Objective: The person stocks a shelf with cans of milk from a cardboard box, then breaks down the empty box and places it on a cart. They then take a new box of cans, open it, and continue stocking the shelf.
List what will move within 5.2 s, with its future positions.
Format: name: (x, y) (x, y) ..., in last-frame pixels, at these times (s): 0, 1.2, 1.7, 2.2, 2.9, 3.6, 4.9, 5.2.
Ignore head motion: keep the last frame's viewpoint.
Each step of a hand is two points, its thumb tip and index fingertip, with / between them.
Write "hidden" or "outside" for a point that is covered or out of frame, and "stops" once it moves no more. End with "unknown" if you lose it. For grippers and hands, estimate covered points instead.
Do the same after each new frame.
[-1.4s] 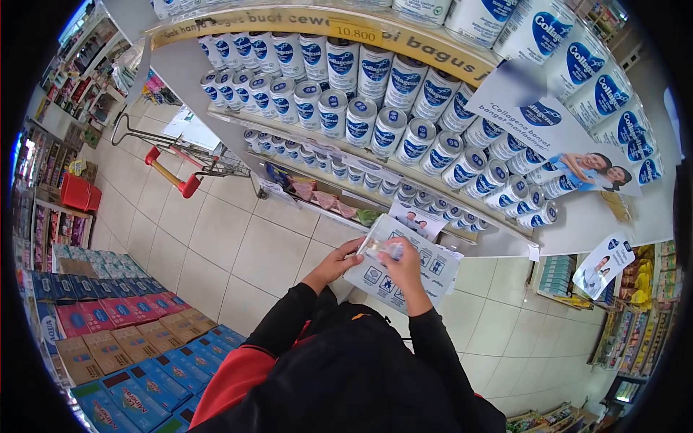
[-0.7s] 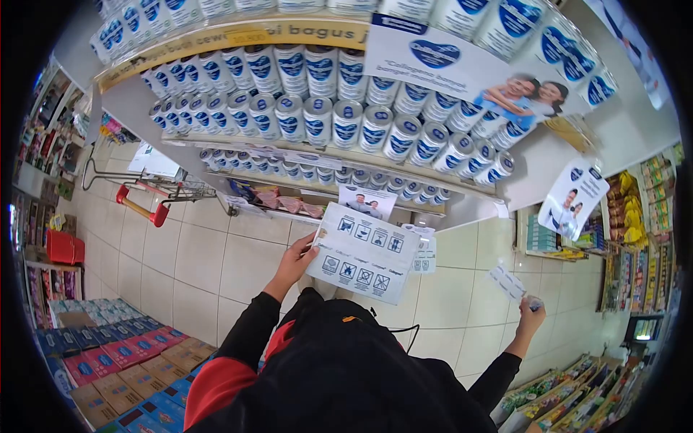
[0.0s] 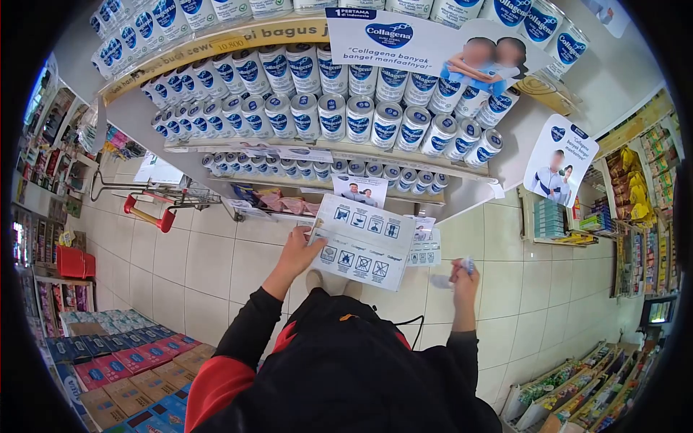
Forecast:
strip of printed packing tape: (455, 274) (417, 228) (412, 229) (414, 228) (419, 274) (417, 303) (474, 251) (439, 235)
left hand: (323, 240)/(306, 228) (360, 263)/(351, 240) (406, 266)/(405, 251) (404, 265)/(409, 254) (403, 248)/(399, 240) (418, 230)/(405, 212) (348, 276)/(362, 241) (340, 280)/(347, 276)
right hand: (461, 268)/(455, 263) (395, 240)/(417, 232) (396, 235)/(414, 235) (394, 234)/(414, 234) (404, 253)/(406, 262) (418, 279)/(416, 287) (466, 262)/(477, 233) (437, 240)/(444, 228)

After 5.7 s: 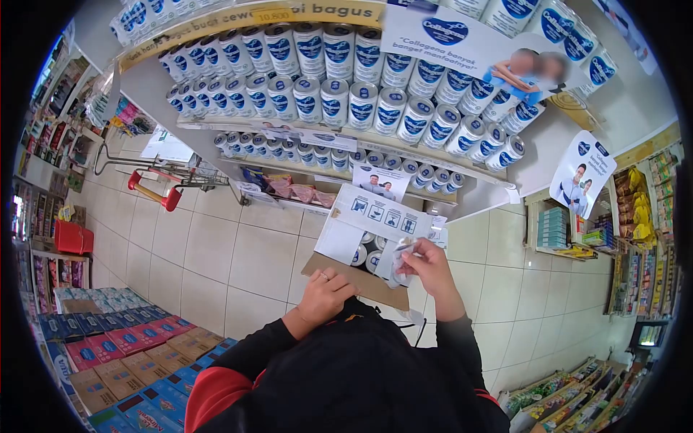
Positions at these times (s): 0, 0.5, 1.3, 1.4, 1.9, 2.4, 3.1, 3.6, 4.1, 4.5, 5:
white cardboard box of milk cans: (368, 245) (368, 242) (355, 247) (354, 245) (355, 240) (360, 243) (370, 249) (373, 247) (369, 247) (374, 245) (374, 240)
strip of printed packing tape: (403, 261) (406, 280) (178, 227) (167, 200) hidden hidden hidden hidden hidden hidden hidden
left hand: (345, 293)/(353, 292) (348, 290)/(348, 290) (172, 228)/(176, 225) (161, 206)/(165, 203) (167, 137)/(170, 137) (167, 164)/(167, 161) (359, 253)/(341, 206) (349, 241)/(324, 191) (308, 220)/(311, 214) (320, 223)/(314, 208) (329, 247)/(314, 216)
right hand: (406, 252)/(404, 247) (409, 277)/(414, 267) (321, 257)/(325, 251) (323, 254)/(327, 249) (335, 251)/(338, 251) (338, 271)/(351, 260) (388, 257)/(418, 252) (392, 260)/(435, 232) (430, 274)/(437, 252) (431, 262)/(433, 247) (439, 190)/(434, 204)

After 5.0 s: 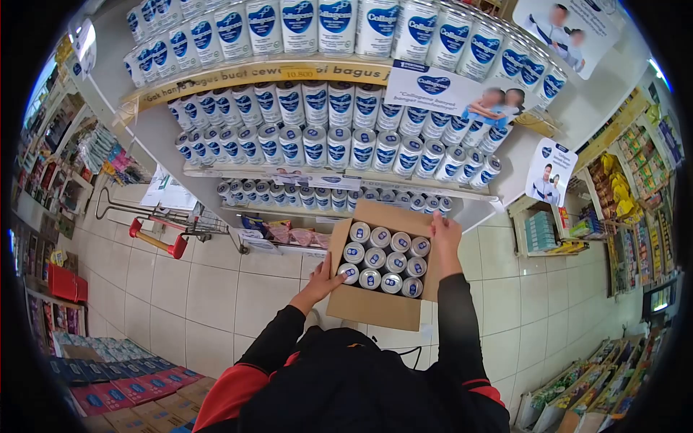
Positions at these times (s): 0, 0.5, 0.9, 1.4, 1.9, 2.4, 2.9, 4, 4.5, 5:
white and blue Collagena milk can: (396, 262) (396, 262) (395, 264) (464, 273) (504, 310) (621, 190) hidden hidden hidden hidden
left hand: (345, 277)/(325, 252) (344, 276)/(329, 253) (343, 275)/(329, 250) (369, 308)/(367, 263) (375, 319)/(378, 289) (373, 303)/(368, 285) (377, 300)/(369, 281) stops
right hand: (434, 212)/(431, 225) (401, 249)/(407, 243) (386, 273)/(404, 253) (481, 280)/(485, 272) (527, 323)/(512, 316) (631, 212)/(631, 189) (527, 11)/outside outside outside outside

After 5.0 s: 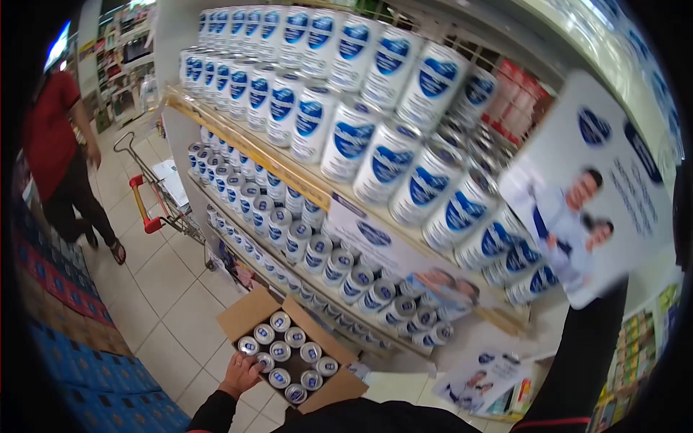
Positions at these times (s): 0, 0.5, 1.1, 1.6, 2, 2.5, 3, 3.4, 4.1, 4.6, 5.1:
white cardboard box of milk cans: (288, 357) (279, 351) (287, 359) (284, 373) (282, 384) (283, 365) (288, 360) (284, 346) (285, 350) (290, 348) (289, 345)
white and blue Collagena milk can: (311, 380) (311, 380) hidden hidden hidden hidden (313, 378) (311, 366) (380, 395) (576, 166) (524, 119)
left hand: (260, 377)/(262, 367) (267, 388)/(264, 370) (323, 400)/(305, 395) (284, 400)/(271, 397) (328, 394)/(305, 391) (334, 405)/(316, 394) (320, 413)/(297, 400) (313, 404)/(289, 394) (312, 407)/(322, 399) (321, 402)/(325, 393) (322, 405)/(326, 391)
right hand: (497, 112)/(494, 101) (584, 403)/(593, 387) (566, 369)/(565, 362) (555, 308)/(551, 302) (545, 295)/(540, 287) (518, 343)/(512, 336) (330, 401)/(322, 387) (315, 388)/(310, 370) outside/(416, 408) (574, 187)/(602, 167) (522, 119)/(532, 109)

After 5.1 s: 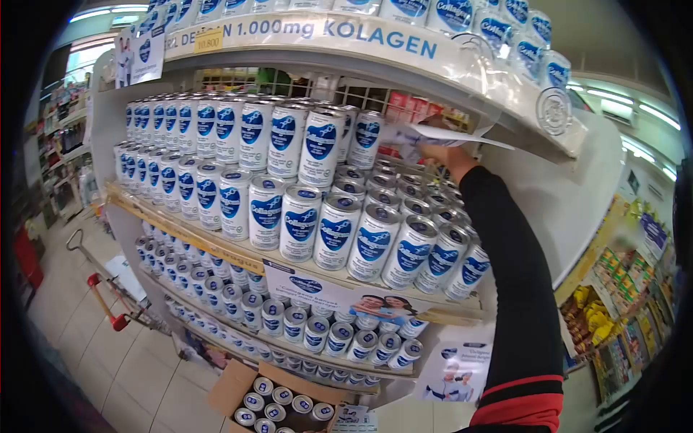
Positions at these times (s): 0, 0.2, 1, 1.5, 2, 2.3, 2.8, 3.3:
white cardboard box of milk cans: (279, 406) (277, 409) (279, 412) (279, 411) (279, 410) (278, 416) stops
white and blue Collagena milk can: (264, 427) (264, 427) (264, 427) (264, 427) (264, 427) (264, 427) outside outside
left hand: outside outside/(330, 432) outside/(335, 432) outside outside outside outside outside
right hand: (413, 143)/(422, 130) (414, 138)/(418, 129) (382, 148)/(386, 143) (388, 134)/(395, 135) (433, 175)/(440, 169) (457, 293)/(472, 283) outside/(286, 425) outside/(285, 425)

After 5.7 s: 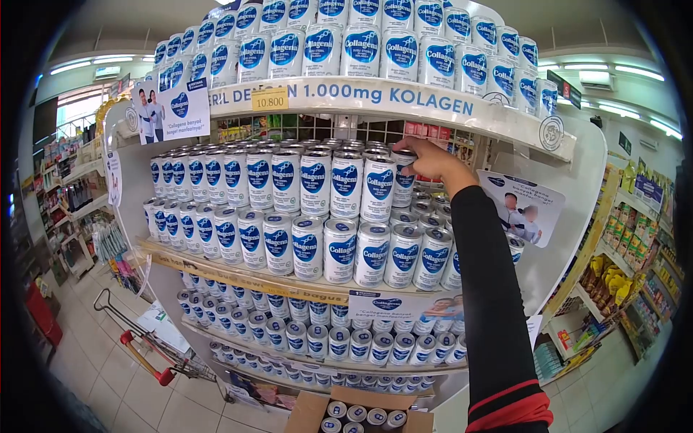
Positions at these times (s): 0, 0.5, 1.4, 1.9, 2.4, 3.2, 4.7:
white cardboard box of milk cans: (360, 415) (360, 415) (359, 429) (356, 429) stops
white and blue Collagena milk can: outside outside outside outside outside outside (409, 191)

